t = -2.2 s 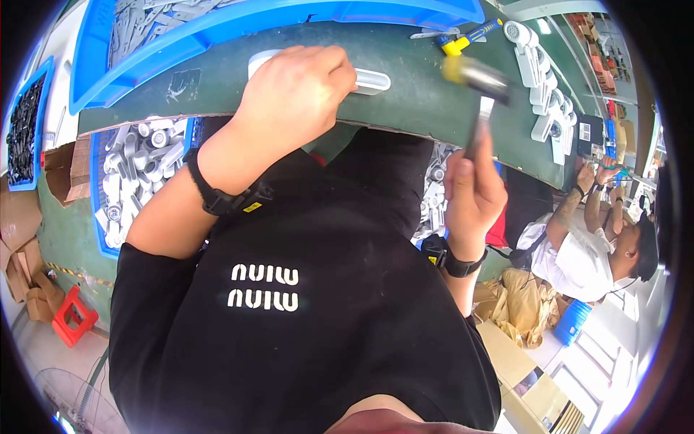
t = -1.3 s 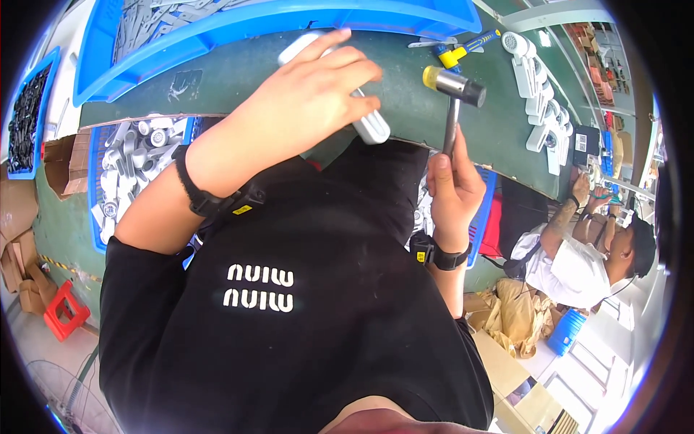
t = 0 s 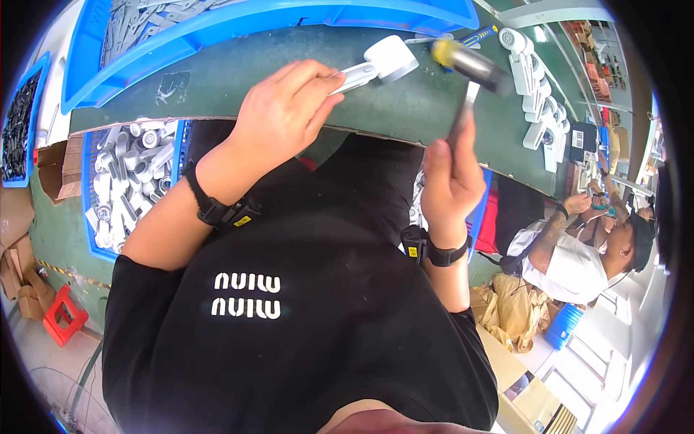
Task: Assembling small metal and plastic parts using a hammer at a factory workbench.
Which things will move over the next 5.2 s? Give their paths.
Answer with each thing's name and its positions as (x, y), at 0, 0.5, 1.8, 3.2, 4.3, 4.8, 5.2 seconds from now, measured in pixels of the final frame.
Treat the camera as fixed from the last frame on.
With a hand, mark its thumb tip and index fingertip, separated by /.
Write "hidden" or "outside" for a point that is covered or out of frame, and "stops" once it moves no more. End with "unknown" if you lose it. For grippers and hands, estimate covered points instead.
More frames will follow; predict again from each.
mallet with yellow and black head: (466, 104) (417, 97) (399, 101) (336, 112) (524, 75) (516, 118) (519, 75)
white plastic housing with round head: (518, 60) (518, 60) (518, 60) (518, 60) (518, 60) (518, 60) (504, 59)
left hand: (333, 97)/(336, 80) (334, 96)/(333, 83) (336, 101)/(320, 81) (328, 105)/(306, 45) (84, 194)/(81, 192) (136, 145)/(135, 142) (154, 146)/(152, 143)
right hand: (431, 140)/(450, 106) (430, 144)/(443, 106) (413, 152)/(419, 115) (367, 154)/(364, 116) (511, 75)/(512, 67) (498, 128)/(508, 131) (499, 79)/(514, 85)

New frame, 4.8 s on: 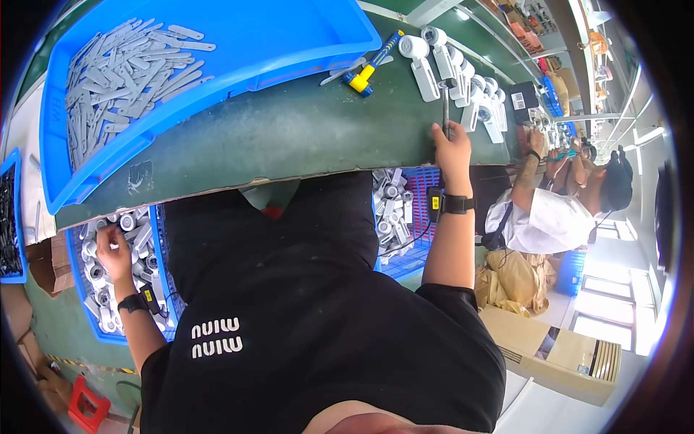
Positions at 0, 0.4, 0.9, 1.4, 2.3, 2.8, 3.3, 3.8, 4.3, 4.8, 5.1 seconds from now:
mallet with yellow and black head: (446, 109) (438, 67) (464, 95) (283, 124) (365, 86) (352, 81) (328, 88) (310, 95) (299, 101) (380, 141) (366, 141)
white plastic housing with round head: (420, 66) (414, 62) (386, 95) (244, 163) (274, 158) (259, 158) (260, 157) stops
flat grey cover strip: hidden hidden hidden hidden (299, 141) (290, 142) (288, 145) (286, 144) (290, 143) stops
left hand: (116, 231)/(114, 229) (133, 230)/(131, 228) (31, 216)/(37, 212) (129, 103)/(135, 92) (261, 150)/(274, 141) (273, 159)/(263, 128) (275, 161)/(263, 150) (276, 160)/(267, 149) (286, 159)/(281, 145) (286, 155)/(277, 152) (286, 154)/(275, 154)
right hand: (432, 124)/(443, 123) (420, 78)/(436, 78) (424, 118)/(434, 99) (308, 152)/(302, 132) (326, 134)/(321, 123) (325, 130)/(321, 125) (314, 137)/(311, 132) (306, 137)/(307, 135) (305, 139)/(309, 135) (368, 181)/(372, 144) (374, 190)/(372, 156)

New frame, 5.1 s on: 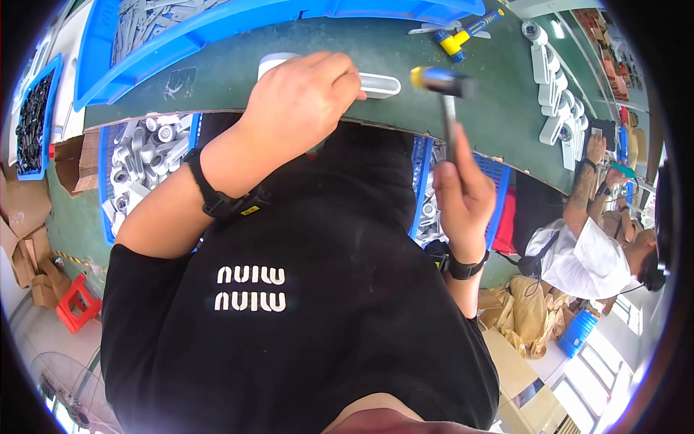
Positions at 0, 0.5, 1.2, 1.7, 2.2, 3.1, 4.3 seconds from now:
mallet with yellow and black head: (449, 111) (423, 105) (392, 105) (442, 108) (415, 117) (474, 91) (449, 76)
white plastic housing with round head: (331, 79) (329, 79) (324, 77) (304, 80) (351, 61) (365, 69) (288, 57)
flat grey cover strip: (368, 82) (369, 83) (356, 79) (358, 85) (342, 62) (340, 66) hidden
left hand: (356, 94)/(344, 89) (356, 95)/(347, 86) (348, 91)/(355, 43) (331, 98)/(349, 77) (326, 74)/(336, 58) (332, 78)/(334, 63) (333, 60)/(346, 30)
right hand: (441, 167)/(451, 129) (434, 159)/(442, 124) (416, 152)/(421, 114) (441, 150)/(455, 113) (424, 161)/(432, 127) (444, 145)/(459, 103) (435, 112)/(443, 78)

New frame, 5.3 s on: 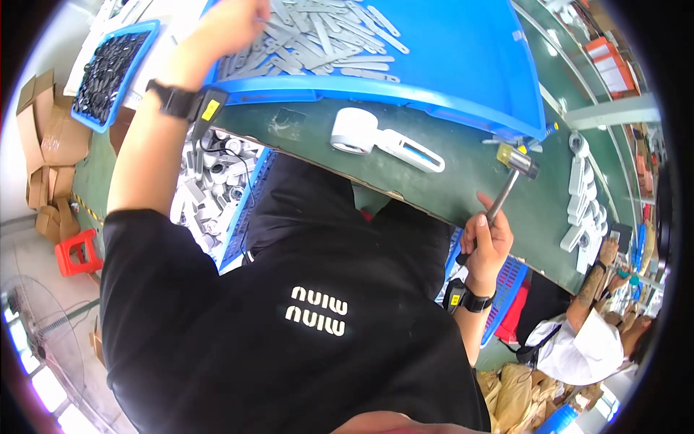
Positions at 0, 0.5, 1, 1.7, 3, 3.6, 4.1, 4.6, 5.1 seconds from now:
mallet with yellow and black head: (505, 190) (500, 141) (481, 127) (465, 126) (516, 198) (456, 180) (494, 209) (510, 200) (501, 202)
white plastic housing with round head: (385, 140) (388, 147) (391, 148) (397, 151) (384, 136) (382, 133) (382, 133) (405, 156) (440, 160)
flat grey cover strip: hidden (433, 160) (415, 147) (416, 152) (420, 154) (419, 154) (420, 154) (422, 193) (433, 162)
left hand: (258, 25)/(263, 16) (400, 151)/(414, 140) (395, 155)/(409, 116) (394, 149)/(392, 141) (403, 154)/(410, 147) (402, 152)/(406, 147) (408, 155)/(408, 144) (417, 189)/(429, 190) (417, 173)/(422, 159)
right hand: (479, 213)/(478, 192) (462, 174)/(457, 158) (446, 153)/(443, 153) (437, 157)/(439, 158) (484, 232)/(504, 198) (464, 229)/(468, 196) (460, 234)/(473, 203) (486, 233)/(500, 202) (480, 239)/(502, 206)

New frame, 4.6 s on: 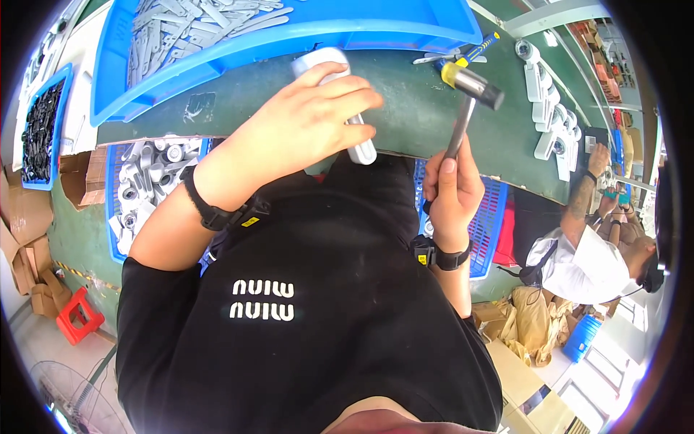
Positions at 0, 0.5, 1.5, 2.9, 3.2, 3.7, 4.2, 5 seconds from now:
mallet with yellow and black head: (463, 117) (453, 121) (441, 116) (508, 146) (415, 125) (383, 121) (481, 142) (485, 117)
white plastic housing with round head: (339, 104) (381, 98) (384, 97) (380, 98) (377, 100) (379, 100) (381, 101) (359, 111)
flat grey cover strip: (357, 132) (363, 98) (363, 96) (353, 100) (351, 101) (345, 102) (352, 102) (329, 111)
left hand: (349, 129)/(364, 127) (348, 114)/(350, 98) (350, 109)/(355, 96) (353, 111)/(355, 87) (354, 113)/(353, 88) (355, 117)/(350, 67) (357, 117)/(340, 64) (313, 123)/(316, 103)
right hand: (446, 158)/(453, 123) (441, 166)/(456, 125) (444, 171)/(451, 136) (454, 181)/(477, 143) (425, 172)/(421, 134) (414, 166)/(412, 128) (440, 177)/(449, 141) (471, 157)/(481, 132)

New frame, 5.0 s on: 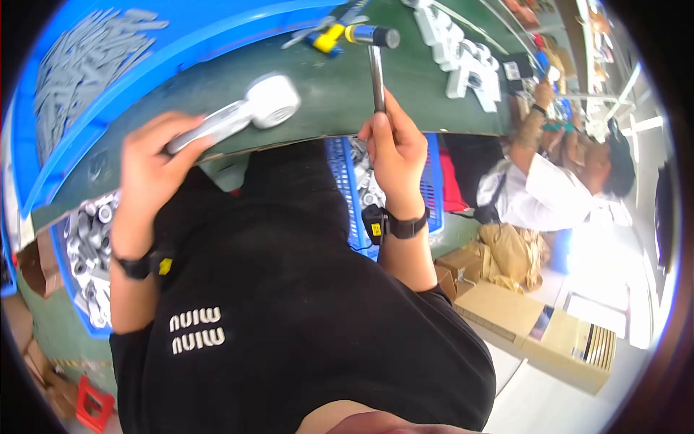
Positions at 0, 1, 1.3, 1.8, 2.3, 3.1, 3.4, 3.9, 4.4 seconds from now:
mallet with yellow and black head: (376, 74) (493, 98) (388, 86) (322, 53) (364, 67) (319, 49) (314, 47) (291, 59) (290, 65)
white plastic housing with round head: (459, 78) (447, 86) (286, 113) (229, 117) (223, 121) (221, 117) (223, 118) (226, 113) (227, 111)
flat grey cover strip: hidden hidden hidden hidden (62, 76) (248, 105) (250, 107) (254, 105) (263, 103)
left hand: (199, 144)/(195, 124) (79, 250)/(81, 247) (27, 243)/(30, 242) (57, 115)/(54, 108) (46, 108)/(51, 96) (233, 122)/(225, 95) (233, 122)/(220, 109) (232, 120)/(218, 115) (248, 121)/(251, 104)
right hand: (372, 119)/(377, 91) (452, 104)/(456, 97) (346, 123)/(345, 100) (298, 109)/(288, 83) (305, 106)/(304, 86) (284, 90)/(284, 94) (283, 93)/(285, 97) (277, 97)/(279, 94) (277, 95)/(282, 94)

